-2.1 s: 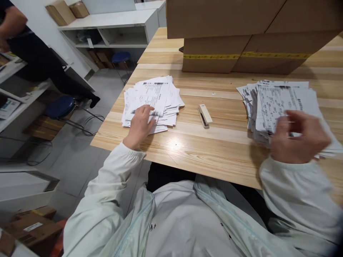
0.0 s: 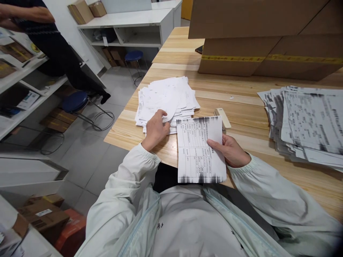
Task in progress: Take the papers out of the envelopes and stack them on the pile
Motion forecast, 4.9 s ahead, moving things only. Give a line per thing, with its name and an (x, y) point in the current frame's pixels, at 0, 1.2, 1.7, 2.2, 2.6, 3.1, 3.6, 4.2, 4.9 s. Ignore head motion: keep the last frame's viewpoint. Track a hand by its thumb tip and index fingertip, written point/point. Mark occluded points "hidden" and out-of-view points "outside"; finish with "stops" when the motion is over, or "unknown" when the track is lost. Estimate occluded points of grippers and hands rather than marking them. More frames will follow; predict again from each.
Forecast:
small printed slip: (200, 150) (217, 175) (188, 138) (173, 129) (185, 143) (180, 148) hidden hidden hidden
large sheet with faint writing and printed back: (163, 99) (198, 142) (199, 140) (200, 139) (311, 143) (213, 165) (204, 159) (223, 141) (255, 154)
left hand: (165, 123)/(167, 117) (196, 172)/(206, 173) (175, 144)/(169, 134) (176, 142)/(173, 137) (172, 138)/(175, 139) (179, 142)/(183, 140) (183, 146)/(189, 155) (183, 147)/(190, 142) (215, 159)/(202, 137)

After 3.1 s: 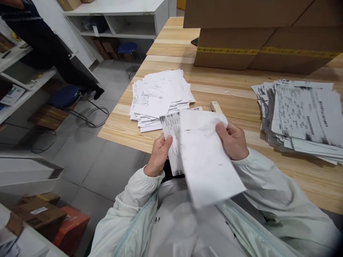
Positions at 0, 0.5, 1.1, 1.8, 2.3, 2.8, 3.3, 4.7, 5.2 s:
cream stapler: (216, 108) (216, 108) (216, 108) (216, 108) (216, 108) (216, 108) (217, 113) (206, 114) (206, 114)
large sheet with faint writing and printed back: (207, 156) (198, 150) (216, 131) (246, 143) (242, 158) (246, 153) (238, 155) (184, 164) (339, 100)
left hand: (173, 135)/(178, 133) (177, 138)/(184, 148) (177, 138)/(184, 134) (208, 149)/(196, 128) (226, 160)/(230, 148) (222, 154)/(228, 140) (215, 153)/(221, 140) (170, 170)/(172, 154) (200, 161)/(206, 147)
right hand: (216, 124)/(212, 127) (210, 127)/(210, 132) (220, 135)/(224, 126) unknown

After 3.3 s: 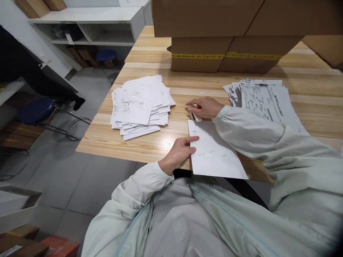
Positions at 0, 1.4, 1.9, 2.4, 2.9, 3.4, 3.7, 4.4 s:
cream stapler: (195, 114) (181, 116) stops
large sheet with faint writing and printed back: (214, 151) (168, 168) (278, 97) (251, 110) stops
small sheet with scribbled drawing: (133, 106) (133, 106) (133, 106) (133, 106) (131, 105) (176, 149) (175, 155) (175, 153)
left hand: (197, 152)/(201, 139) (155, 175)/(156, 159) (178, 163)/(183, 148) (143, 126)/(141, 114) (135, 119)/(137, 120) (155, 139)/(159, 139) (141, 111)/(142, 102) (137, 106)/(137, 108)
right hand: (189, 109)/(186, 105) (211, 125)/(206, 135) (293, 102)/(293, 121) unknown

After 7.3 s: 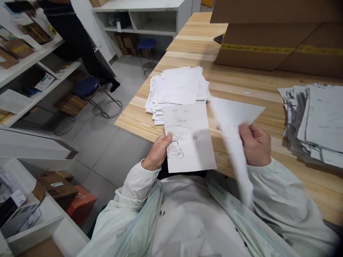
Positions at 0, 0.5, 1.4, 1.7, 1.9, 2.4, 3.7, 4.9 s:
small sheet with scribbled drawing: (189, 138) (176, 138) hidden hidden hidden hidden hidden hidden
large sheet with notes and circle sketch: (236, 139) (209, 145) (207, 148) (223, 136) (245, 137) (228, 138) (227, 181) (242, 163)
left hand: (175, 133)/(181, 134) (181, 138)/(189, 139) (186, 141)/(196, 147) (199, 143)/(197, 147) (211, 131)/(199, 135) (197, 139)/(191, 119) (223, 162)/(220, 161) (221, 145)/(228, 147)
right hand: (241, 123)/(232, 128) (230, 125)/(227, 135) (224, 131)/(224, 140) (246, 132)/(257, 100) (246, 145)/(250, 131) (242, 142)/(246, 140) (236, 146)/(233, 145) (215, 95)/(213, 102)

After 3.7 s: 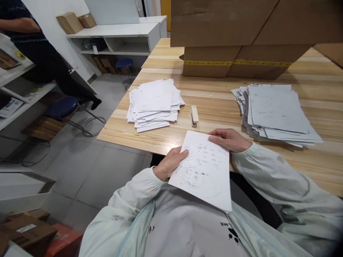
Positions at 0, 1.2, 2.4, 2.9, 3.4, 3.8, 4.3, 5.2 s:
large sheet with notes and circle sketch: (205, 168) (215, 150) (297, 93) (272, 107) stops
left hand: (196, 151)/(197, 153) (197, 139)/(202, 140) (186, 116)/(187, 115) (163, 111)/(161, 104) (165, 111)/(162, 104) (157, 102)/(157, 103) (159, 107)/(162, 103) (153, 101)/(154, 104)
right hand: (206, 138)/(206, 138) (185, 100)/(185, 106) (310, 97)/(305, 108) (236, 110)/(235, 102) (186, 126)/(183, 125) (184, 129)/(181, 129) (183, 131)/(179, 130) (183, 129)/(180, 127)

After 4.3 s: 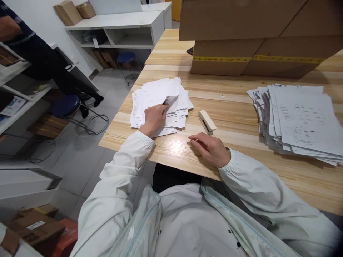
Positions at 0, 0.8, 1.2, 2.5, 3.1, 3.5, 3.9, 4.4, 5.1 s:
large mostly blank creased sheet: (163, 95) (160, 92) (191, 137) hidden (193, 153) (204, 151) (199, 153) (197, 144) (228, 183)
small sheet with dark scribbles: hidden (166, 95) (177, 120) (182, 146) hidden hidden hidden hidden hidden
left hand: (165, 111)/(168, 107) (159, 106)/(160, 108) (190, 168)/(191, 169) (163, 137)/(168, 135) (171, 142)/(179, 140) (173, 159)/(183, 150) (176, 154)/(180, 145) (176, 149)/(176, 139) (204, 177)/(194, 151)
right hand: (193, 142)/(188, 140) (194, 140)/(189, 137) (204, 132)/(192, 131) unknown

